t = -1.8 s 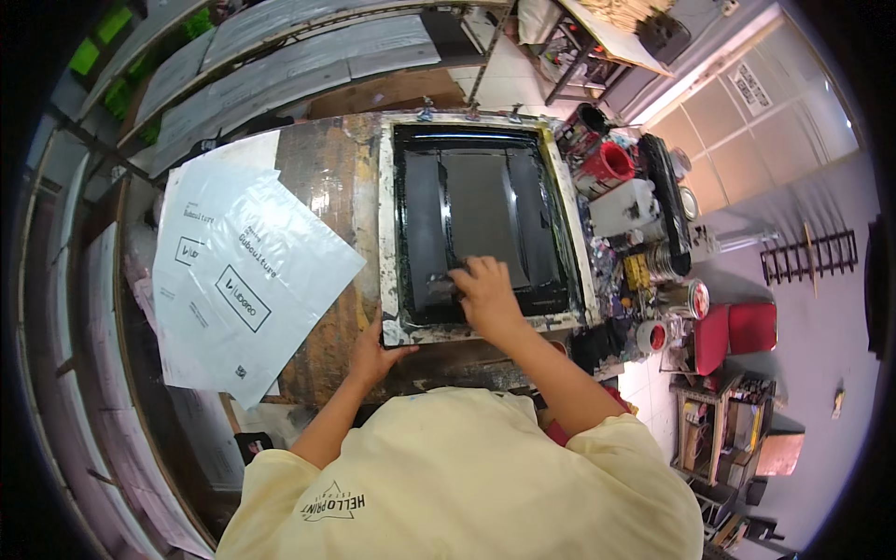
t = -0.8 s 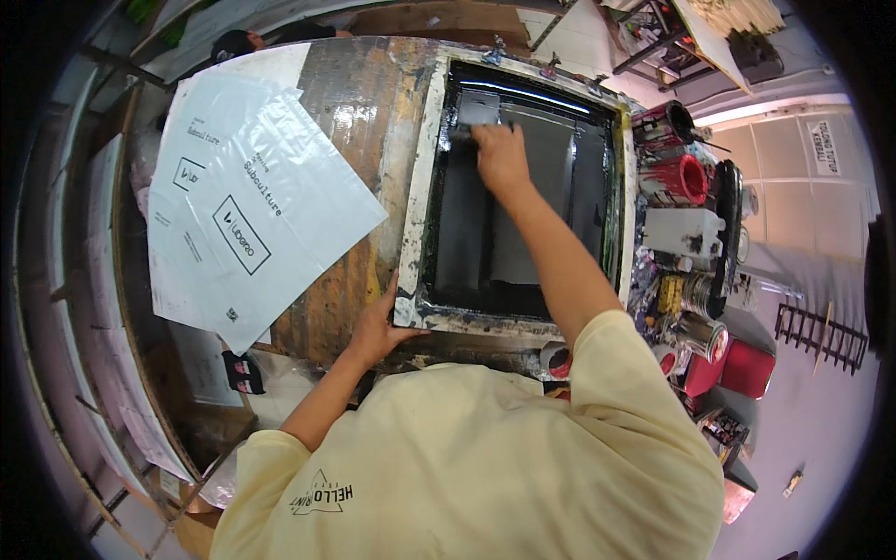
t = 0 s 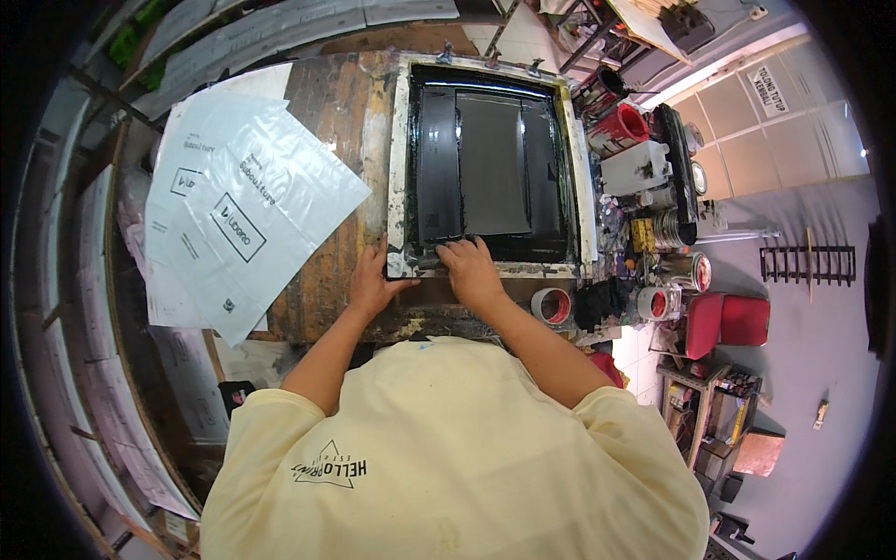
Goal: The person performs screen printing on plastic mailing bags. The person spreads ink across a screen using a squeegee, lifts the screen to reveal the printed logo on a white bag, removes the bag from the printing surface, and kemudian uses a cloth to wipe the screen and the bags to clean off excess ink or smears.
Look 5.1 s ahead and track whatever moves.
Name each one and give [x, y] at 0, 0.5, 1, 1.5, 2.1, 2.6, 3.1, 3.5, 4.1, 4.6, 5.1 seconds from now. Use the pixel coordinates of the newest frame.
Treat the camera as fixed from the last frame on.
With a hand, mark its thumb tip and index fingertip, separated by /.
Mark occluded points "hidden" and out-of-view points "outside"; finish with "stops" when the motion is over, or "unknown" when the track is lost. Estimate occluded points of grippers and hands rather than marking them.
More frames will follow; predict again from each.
small ink-covered squeegee: [437, 252] [435, 240] [431, 94] [445, 124] [459, 176] [468, 63] [451, 56] [447, 63] [458, 140] [464, 191] [449, 247]
wooden screen printing frame: [486, 168] [484, 167] [487, 165] [484, 165] [513, 142] [542, 116] [545, 102] [550, 104] [558, 118] [525, 143] [491, 163]
roll of tape: [552, 305] [552, 305] [552, 305] [552, 305] [552, 305] [552, 305] [552, 305] [552, 305] [552, 305] [553, 306] [525, 286]
left hand: [415, 284]/[384, 233] [415, 293]/[385, 240] [411, 301]/[384, 245] [414, 294]/[384, 236] [423, 212]/[383, 166] [395, 262]/[383, 251] [395, 293]/[386, 285] [372, 257]/[355, 236] [469, 153]/[467, 82] [439, 228]/[455, 180] [430, 273]/[440, 247]
right hand: [452, 265]/[441, 249] [445, 253]/[436, 236] [446, 96]/[435, 92] [459, 132]/[454, 112] [462, 198]/[476, 173] [464, 61]/[498, 58] [469, 50]/[503, 46] [475, 60]/[498, 52] [473, 87]/[497, 33] [529, 330]/[541, 307] [518, 301]/[514, 292]

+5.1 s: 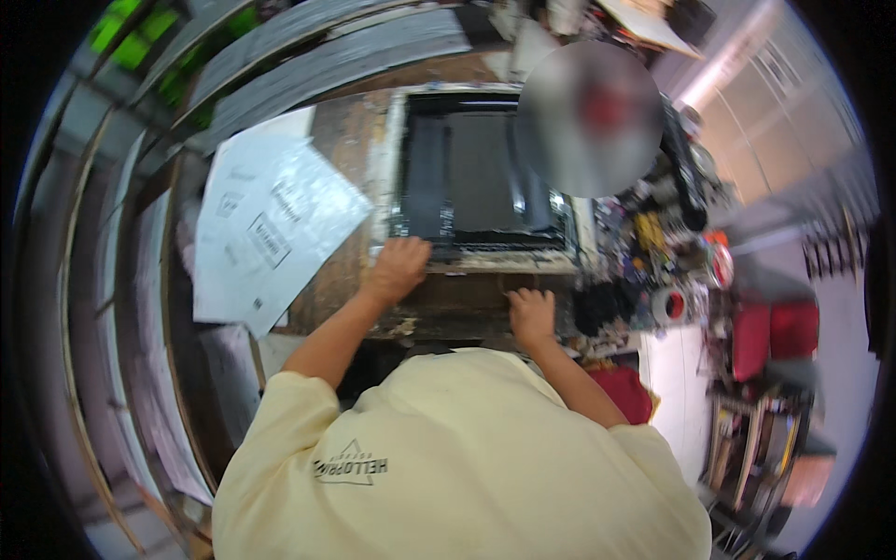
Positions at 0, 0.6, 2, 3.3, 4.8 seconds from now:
left hand: [421, 276]/[426, 250] [444, 289]/[436, 257] [416, 331]/[398, 332] [397, 425]/[407, 435] [382, 392]/[380, 398]
right hand: [514, 306]/[510, 297] [521, 308]/[515, 286] [599, 328]/[608, 315] [332, 290]/[331, 280] [337, 288]/[347, 271]

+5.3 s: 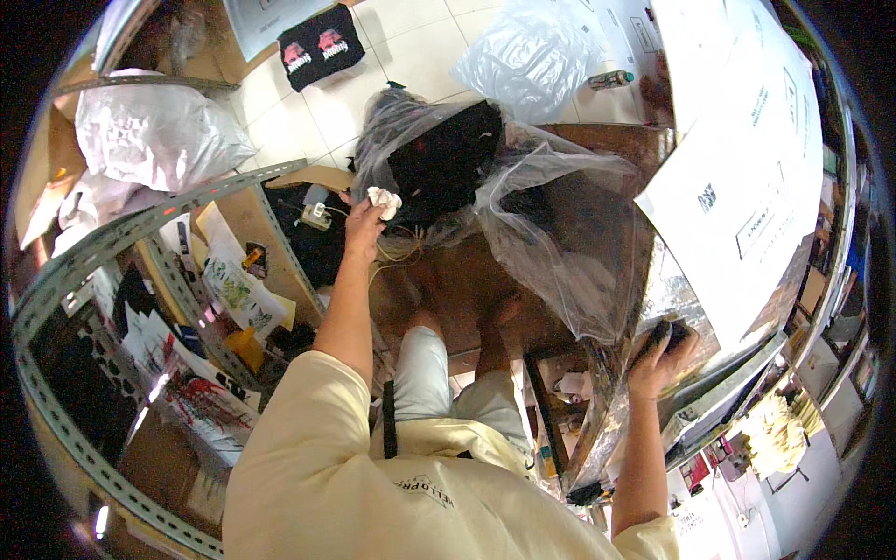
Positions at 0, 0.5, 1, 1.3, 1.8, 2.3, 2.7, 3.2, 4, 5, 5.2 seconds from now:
white printed mailing bag: [749, 224] [749, 224] [749, 224] [749, 224] [749, 224] [749, 224] [749, 224] [749, 224] [761, 224] [749, 254] [763, 272]
beige cloth scrap with ink stains: [384, 202] [388, 215] [628, 394] [549, 386] [432, 467] [630, 521] [662, 490] [694, 474] [676, 456] [645, 500] [633, 486]
beige cloth scrap: hidden hidden hidden hidden hidden hidden hidden [681, 470] [661, 378] stops
black cloth scrap: [393, 224] [419, 243] [609, 403] [607, 409] [472, 334] hidden hidden hidden hidden hidden hidden
left hand: [382, 205]/[380, 201] [367, 218]/[378, 198] [611, 401]/[635, 380] [520, 398]/[542, 360] [384, 489]/[417, 447] [628, 516]/[645, 493] [673, 484]/[678, 476] [701, 468]/[705, 452] [686, 344]/[704, 329] [772, 349]/[774, 334] [730, 281]/[737, 271]
right hand: [668, 331]/[676, 330] [648, 316]/[668, 306] [595, 403]/[617, 359] [598, 416]/[605, 394] [503, 334]/[493, 298] [635, 530]/[664, 521] [670, 490]/[682, 484] [696, 482]/[702, 476] [676, 460]/[682, 454] [644, 506]/[646, 499] [630, 494]/[639, 487]

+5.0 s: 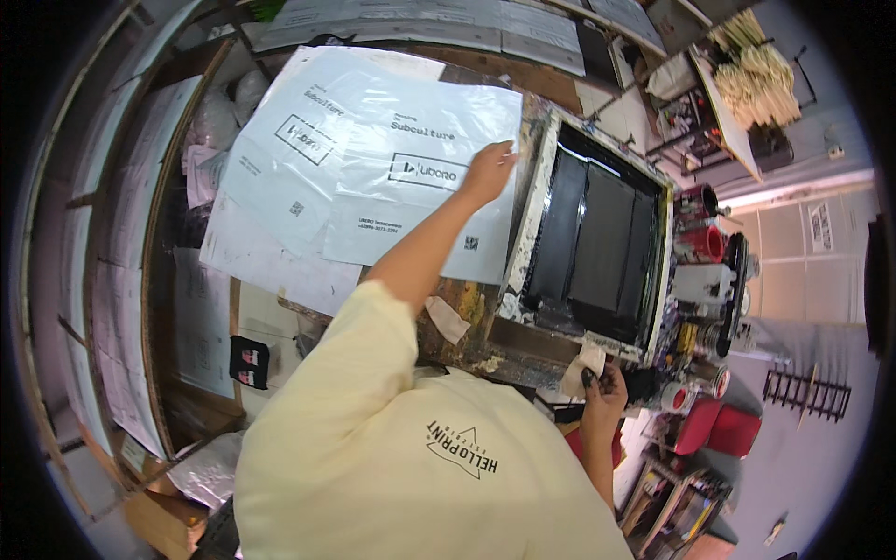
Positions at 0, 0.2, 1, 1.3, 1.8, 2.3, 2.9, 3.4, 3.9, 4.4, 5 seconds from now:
beige cloth scrap with ink stains: [584, 368] [573, 368] [680, 328] [729, 317] [738, 264] [717, 293] [672, 338] [719, 300] [736, 262] [728, 262] [724, 264]
beige cloth scrap: hidden hidden hidden hidden hidden hidden [669, 359] [524, 339] [384, 322] [368, 301] [378, 306]
left hand: [514, 156]/[510, 146] [392, 241]/[389, 229] [376, 282]/[350, 253] [400, 276]/[390, 261] [437, 346]/[429, 336] [657, 371]/[656, 351] [661, 355]/[655, 353] [478, 336]/[471, 328] [364, 320]/[352, 303] [350, 299]/[350, 288] [364, 307]/[353, 300]
right hand: [587, 373]/[591, 364] [578, 375]/[586, 360] [681, 333]/[687, 323] [730, 323]/[734, 318] [743, 271]/[747, 265] [721, 299]/[727, 285] [672, 343]/[666, 332] [724, 306]/[727, 294] [738, 268]/[743, 257] [725, 266]/[728, 258] [721, 266]/[732, 258]

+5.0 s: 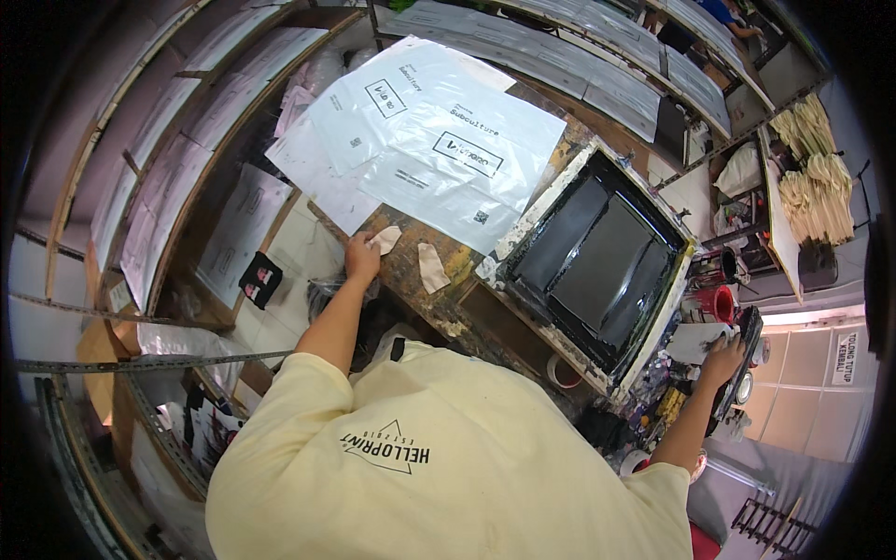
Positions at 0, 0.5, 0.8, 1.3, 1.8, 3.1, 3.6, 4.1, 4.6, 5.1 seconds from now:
white plastic solvent jug: [697, 343] [698, 344] [698, 345] [703, 347] [739, 339] [723, 319] [716, 339] [698, 341] stops
beige cloth scrap with ink stains: [729, 336] [725, 337] [725, 337] [734, 337] [778, 359] hidden [752, 347] [722, 336] [755, 338] [453, 207]
left hand: [375, 244]/[369, 235] [369, 233]/[362, 223] [340, 267]/[325, 263] [339, 343]/[330, 347] [354, 318]/[347, 320] [366, 324]/[357, 326] [367, 327]/[357, 331] [369, 332]/[361, 334] [377, 263]/[368, 261] [414, 239]/[398, 201]
right hand: [726, 336]/[740, 333] [719, 337]/[742, 334] [709, 337]/[740, 334] [724, 336]/[747, 333] [774, 346]/[785, 361] [732, 352]/[726, 343] [742, 340]/[760, 346] [715, 334]/[737, 329] [747, 326]/[749, 321] [460, 213]/[457, 207]

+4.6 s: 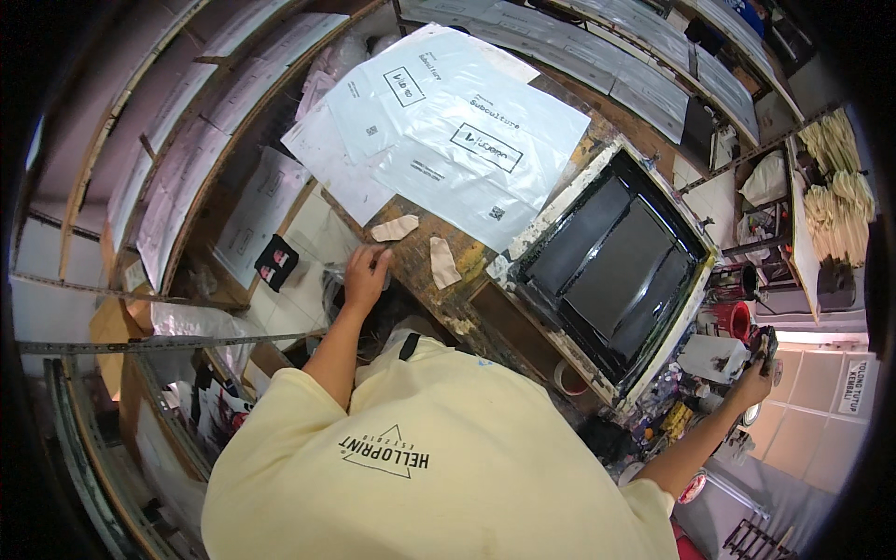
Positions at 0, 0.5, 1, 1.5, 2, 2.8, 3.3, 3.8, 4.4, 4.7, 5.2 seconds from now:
beige cloth scrap with ink stains: [769, 364] [470, 200] [422, 179] [427, 183] [426, 183] [425, 183] [452, 193] [513, 222] [505, 226] [459, 192] [435, 179]
left hand: [390, 254]/[381, 251] [429, 230]/[416, 191] [409, 230]/[410, 211] [413, 198]/[418, 171] [412, 197]/[417, 171] [412, 203]/[415, 170] [411, 203]/[414, 170] [410, 205]/[414, 169] [411, 205]/[414, 167] [411, 207]/[412, 164] [409, 213]/[412, 166]
right hand: [762, 350]/[765, 344] [477, 207]/[475, 201] [431, 188]/[423, 176] [446, 209]/[437, 186] [418, 213]/[426, 184] [423, 213]/[423, 184] [449, 225]/[450, 196] [489, 244]/[514, 221] [472, 242]/[506, 226] [436, 220]/[453, 195] [419, 205]/[434, 180]

